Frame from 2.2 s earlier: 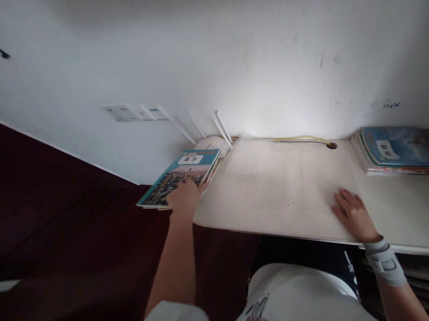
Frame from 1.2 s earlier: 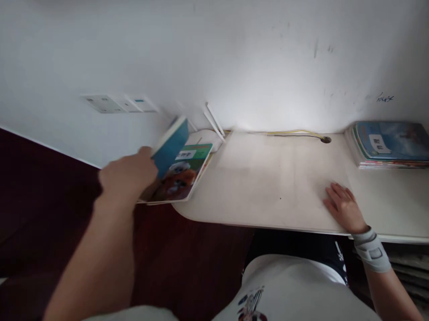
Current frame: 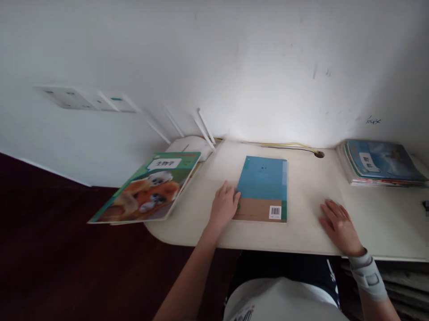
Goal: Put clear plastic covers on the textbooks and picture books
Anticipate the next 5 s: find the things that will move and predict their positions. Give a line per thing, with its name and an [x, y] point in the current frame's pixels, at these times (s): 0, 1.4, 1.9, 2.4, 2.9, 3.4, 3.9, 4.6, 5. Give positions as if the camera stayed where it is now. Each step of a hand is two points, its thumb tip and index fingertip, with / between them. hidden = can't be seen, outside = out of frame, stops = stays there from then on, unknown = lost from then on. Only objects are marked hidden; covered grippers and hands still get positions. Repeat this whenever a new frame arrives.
teal math textbook with cityscape cover: [262, 188] [276, 188] [278, 192] [281, 192] [280, 191] [281, 192] [282, 191] [286, 186] [285, 187]
clear plastic book cover: [271, 193] [271, 193] [271, 193] [271, 193] [271, 193] [271, 193] [281, 192] [289, 189] [289, 189]
left hand: [238, 193]/[237, 188] [305, 212]/[313, 206] [319, 216]/[323, 210] [318, 214]/[324, 204] [320, 216]/[322, 210] [322, 217]/[326, 207] [318, 216]/[320, 207] [316, 160]/[311, 159] unknown
right hand: [322, 219]/[320, 206] [336, 211]/[329, 200] [335, 211]/[329, 200] [334, 211]/[330, 199] [333, 211]/[331, 199] [332, 212]/[330, 199] [336, 213]/[331, 199] [332, 213]/[325, 201] [330, 211]/[326, 200]

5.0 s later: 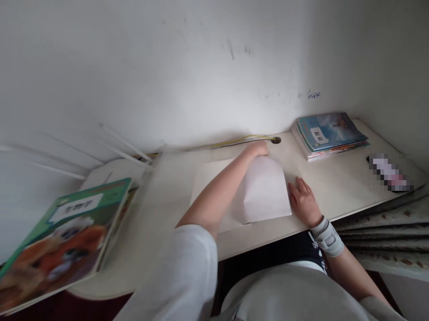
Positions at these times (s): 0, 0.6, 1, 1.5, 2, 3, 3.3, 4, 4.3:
right hand: [293, 194]/[288, 185] [294, 194]/[289, 185] [296, 194]/[289, 185] [298, 194]/[290, 184] [301, 194]/[293, 181] [300, 192]/[294, 182] [301, 192]/[296, 181] [297, 193]/[294, 183] [297, 193]/[293, 184]

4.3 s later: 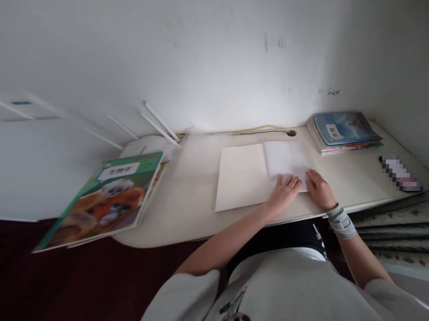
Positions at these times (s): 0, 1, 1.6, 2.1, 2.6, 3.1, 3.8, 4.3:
teal math textbook with cityscape cover: [263, 174] [268, 173] [268, 173] [275, 172] [275, 172] [280, 172] [279, 175] [278, 175]
clear plastic book cover: [264, 176] [268, 175] [270, 175] [277, 174] [278, 174] [282, 174] stops
left hand: [294, 190]/[300, 183] [216, 188]/[217, 176] [220, 189]/[223, 181] [220, 192]/[228, 182] [229, 186]/[233, 180] [230, 185]/[236, 180] [241, 180]/[231, 167] [287, 170]/[277, 155]
right hand: [308, 181]/[305, 173] [287, 198]/[280, 186] [294, 192]/[284, 187] [295, 193]/[288, 185] [296, 193]/[289, 185] [300, 192]/[294, 184] [300, 191]/[296, 184] [311, 175]/[312, 165]

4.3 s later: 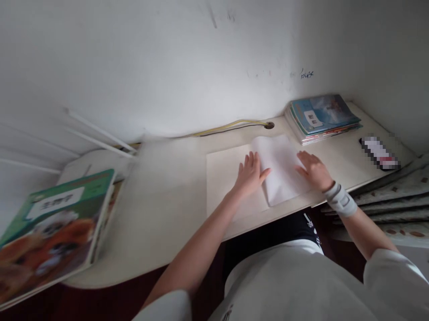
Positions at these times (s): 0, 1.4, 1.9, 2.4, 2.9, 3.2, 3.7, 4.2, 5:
teal math textbook with cityscape cover: [258, 177] [258, 178] [257, 180] [257, 178] [274, 173] [270, 173] [284, 171] stops
clear plastic book cover: [261, 177] [261, 179] [260, 180] [264, 179] [270, 183] [271, 176] [266, 177] stops
left hand: [267, 169]/[255, 154] [221, 188]/[216, 176] [203, 190]/[199, 184] [212, 178]/[212, 185] [266, 162]/[266, 167] [200, 178]/[199, 168] [262, 190]/[253, 175] unknown
right hand: [293, 171]/[293, 160] [284, 176]/[283, 159] [261, 214]/[260, 193] [259, 215]/[259, 193] [310, 142]/[287, 150] [303, 170]/[300, 165] [303, 166]/[298, 163] [307, 164]/[305, 159] [300, 166]/[300, 161]

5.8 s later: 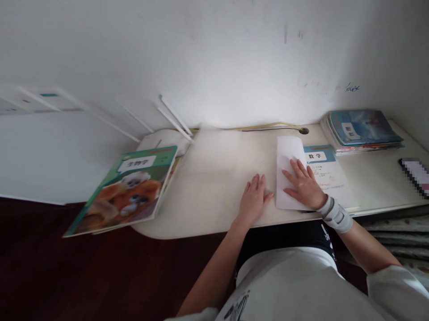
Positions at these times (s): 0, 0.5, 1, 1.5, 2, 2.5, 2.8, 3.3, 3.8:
teal math textbook with cityscape cover: [312, 177] [306, 177] [302, 180] [303, 181] [301, 180] stops
left hand: [272, 193]/[265, 176] [265, 190]/[262, 175] [266, 191]/[263, 178] [265, 190]/[264, 177] [269, 193]/[269, 180] [294, 212]/[298, 199] [293, 210]/[298, 198] [293, 212]/[299, 198] [290, 213]/[296, 199]
right hand: [285, 189]/[282, 172] [274, 190]/[272, 174] [276, 158]/[277, 142] [276, 159]/[276, 148] [279, 161]/[281, 145] [281, 165]/[284, 150] [284, 162]/[286, 149] [281, 166]/[283, 152] [280, 168]/[281, 151]

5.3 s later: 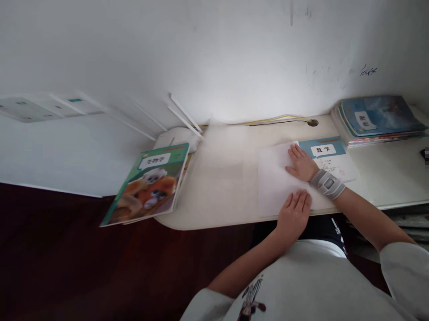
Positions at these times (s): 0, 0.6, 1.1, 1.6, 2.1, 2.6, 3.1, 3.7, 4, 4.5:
teal math textbook with cityscape cover: [306, 177] [307, 178] [321, 177] [325, 175] [328, 174] [331, 183] [332, 184] [331, 181] [335, 175] [330, 177]
clear plastic book cover: [304, 177] [301, 179] [313, 175] [331, 171] [334, 169] [337, 181] [335, 181] [334, 179] stops
left hand: [305, 209]/[310, 197] [244, 190]/[243, 192] [269, 174]/[277, 169] [329, 163]/[320, 147] [315, 145]/[302, 129] [296, 154]/[293, 154] [298, 152]/[294, 154] [297, 153]/[294, 154] [295, 154]/[293, 155] [293, 156]/[292, 155]
right hand: [284, 168]/[287, 151] [288, 176]/[289, 156] [314, 184]/[306, 163] [355, 172]/[336, 156] [372, 187]/[364, 182] [339, 140]/[324, 133] [312, 142]/[305, 142] [314, 145]/[316, 142] [325, 131]/[328, 137] [357, 165]/[373, 174]

